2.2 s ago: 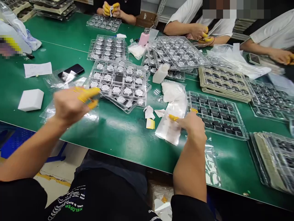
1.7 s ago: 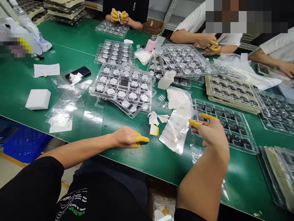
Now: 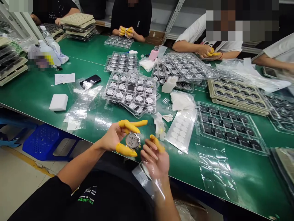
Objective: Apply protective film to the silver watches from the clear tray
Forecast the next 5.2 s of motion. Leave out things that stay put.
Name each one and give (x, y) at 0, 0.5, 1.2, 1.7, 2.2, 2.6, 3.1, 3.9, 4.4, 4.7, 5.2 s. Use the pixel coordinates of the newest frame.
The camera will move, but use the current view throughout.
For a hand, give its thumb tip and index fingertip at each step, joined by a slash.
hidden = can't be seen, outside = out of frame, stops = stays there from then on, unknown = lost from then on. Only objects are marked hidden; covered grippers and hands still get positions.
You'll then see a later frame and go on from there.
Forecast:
silver watch: (133, 141) (138, 118) (140, 120) (139, 120) (139, 120) (140, 120) (140, 120) (140, 120) (138, 120) stops
small white wiping cloth: (158, 120) (158, 120) (157, 117) (175, 111) (181, 76) (181, 77) (179, 76) (156, 98) (137, 118) (137, 119) (138, 119)
clear sheet of round protective films: (148, 180) (140, 162) (132, 143) stops
left hand: (138, 159)/(139, 136) (141, 129)/(141, 114) (142, 126)/(142, 116) (141, 126)/(142, 117) stops
right hand: (154, 141)/(151, 143) (131, 149)/(122, 151) (160, 120)/(161, 119) (177, 102)/(176, 106) (181, 72)/(183, 76) (175, 76)/(179, 76) (174, 75)/(180, 75) unknown

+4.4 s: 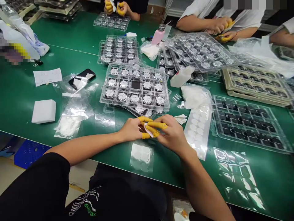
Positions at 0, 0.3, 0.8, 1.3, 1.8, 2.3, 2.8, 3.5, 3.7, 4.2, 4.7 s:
silver watch: (147, 128) (145, 127) (146, 128) (151, 133) (150, 129) (151, 129) (147, 120) (142, 112) (142, 111) (147, 123) (148, 127)
small white wiping cloth: (150, 131) (150, 131) (151, 131) hidden hidden hidden hidden (170, 121) stops
clear sheet of round protective films: (142, 157) (142, 157) (142, 157) (142, 157) (142, 157) (161, 150) (155, 141) (149, 144) (145, 147) (134, 153) (134, 153)
left hand: (151, 137)/(153, 123) (151, 137)/(153, 123) (151, 137)/(152, 123) (150, 139)/(154, 127) (151, 136)/(153, 124) (155, 141)/(152, 123) (154, 133)/(148, 114) (150, 122)/(141, 106) (150, 121)/(141, 105) (151, 132)/(150, 117) (150, 133)/(152, 121)
right hand: (156, 129)/(152, 127) (155, 128)/(152, 126) (153, 128)/(152, 127) (159, 125)/(161, 117) (163, 125)/(166, 118) (159, 137)/(152, 118) (168, 122)/(172, 123) (161, 160)/(145, 134) (172, 165)/(150, 148) (157, 129)/(162, 121) (156, 129)/(160, 122)

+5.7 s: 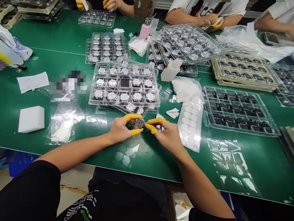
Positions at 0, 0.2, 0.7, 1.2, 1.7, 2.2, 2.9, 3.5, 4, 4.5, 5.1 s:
silver watch: (139, 123) (137, 121) (140, 126) (141, 128) stops
left hand: (141, 130)/(141, 117) (142, 129)/(139, 115) (141, 135)/(144, 122) stops
right hand: (149, 126)/(146, 124) (154, 126)/(148, 126) (143, 128)/(145, 126) (141, 129)/(143, 127) (141, 128)/(143, 127) (141, 128)/(143, 128) (141, 128)/(143, 128) (141, 128)/(144, 128) (141, 128)/(143, 128) (141, 128)/(143, 128) (170, 133)/(168, 128)

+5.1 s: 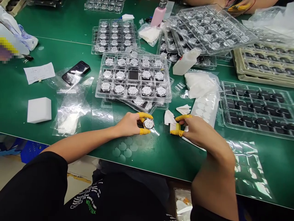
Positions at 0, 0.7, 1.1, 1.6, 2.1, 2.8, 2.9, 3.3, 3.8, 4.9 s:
silver watch: (148, 124) (148, 123) (147, 124) (147, 123) (149, 124) (131, 75) (131, 75) (132, 75) stops
silver watch: (121, 75) (121, 75) (121, 75) (121, 75) (121, 75) (121, 75) (121, 75) (131, 63) (149, 125) (147, 119)
small white wiping cloth: (169, 117) (169, 117) (169, 117) (169, 117) (169, 117) hidden hidden hidden hidden (166, 125)
small yellow and white card: (175, 129) (171, 117) (155, 125) (157, 115) (159, 116) (161, 118) hidden hidden hidden hidden
left hand: (149, 133)/(152, 119) (149, 132)/(152, 119) (148, 133)/(152, 120) (149, 133)/(151, 119) (149, 132)/(153, 118) (146, 137)/(155, 138) (149, 136)/(156, 133) (151, 129)/(153, 122) (152, 136)/(153, 121) (146, 128)/(150, 114)
right hand: (179, 130)/(176, 125) (166, 123)/(166, 121) (159, 125)/(150, 126) (161, 113)/(161, 110) (151, 123)/(154, 115) (123, 74)/(127, 72) (119, 76)/(124, 73) (123, 71)/(130, 65) (145, 128)/(155, 116) (157, 119)/(155, 117)

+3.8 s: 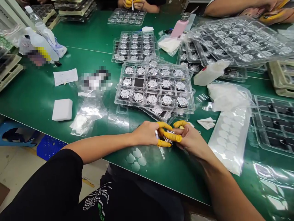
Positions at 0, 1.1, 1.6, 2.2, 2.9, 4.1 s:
silver watch: (167, 135) (165, 128) (164, 129) (164, 131) (166, 130) (170, 128)
small white wiping cloth: hidden (191, 138) (189, 137) (189, 136) (189, 135) (203, 136)
left hand: (171, 147)/(172, 131) (164, 138)/(169, 124) (166, 140)/(168, 126) (166, 140)/(169, 125) (168, 140)/(169, 125) (173, 141)/(173, 120)
right hand: (164, 138)/(174, 127) (178, 130)/(177, 128) (171, 132)/(170, 131) (170, 131)/(169, 131) (168, 132)/(167, 129) (188, 130)/(192, 123)

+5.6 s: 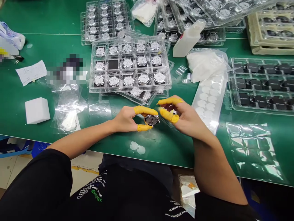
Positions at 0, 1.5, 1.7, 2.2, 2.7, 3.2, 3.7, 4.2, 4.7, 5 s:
silver watch: (152, 120) (145, 112) (146, 112) (146, 112) (146, 112) (147, 112) (147, 113) (112, 61) hidden hidden
silver watch: (100, 66) (100, 66) (100, 66) (100, 66) (100, 66) (100, 66) (100, 66) (100, 66) (100, 66) (100, 57)
small white wiping cloth: (173, 112) (166, 103) (166, 103) (166, 103) (166, 103) (166, 103) (166, 103) hidden hidden hidden
left hand: (150, 127)/(156, 116) (149, 122)/(149, 107) (149, 122)/(149, 107) (148, 121)/(148, 107) (149, 122)/(149, 107) (147, 122)/(149, 107) (149, 123)/(150, 106) (149, 124)/(151, 115) (145, 121)/(144, 117) (145, 115)/(145, 108)
right hand: (157, 114)/(157, 110) (150, 112)/(150, 112) (150, 112)/(150, 112) (150, 112)/(150, 113) (159, 106)/(161, 101) (143, 114)/(148, 113) (149, 111)/(152, 110) (112, 61)/(115, 56) (98, 68)/(105, 60) (96, 58)/(102, 55)

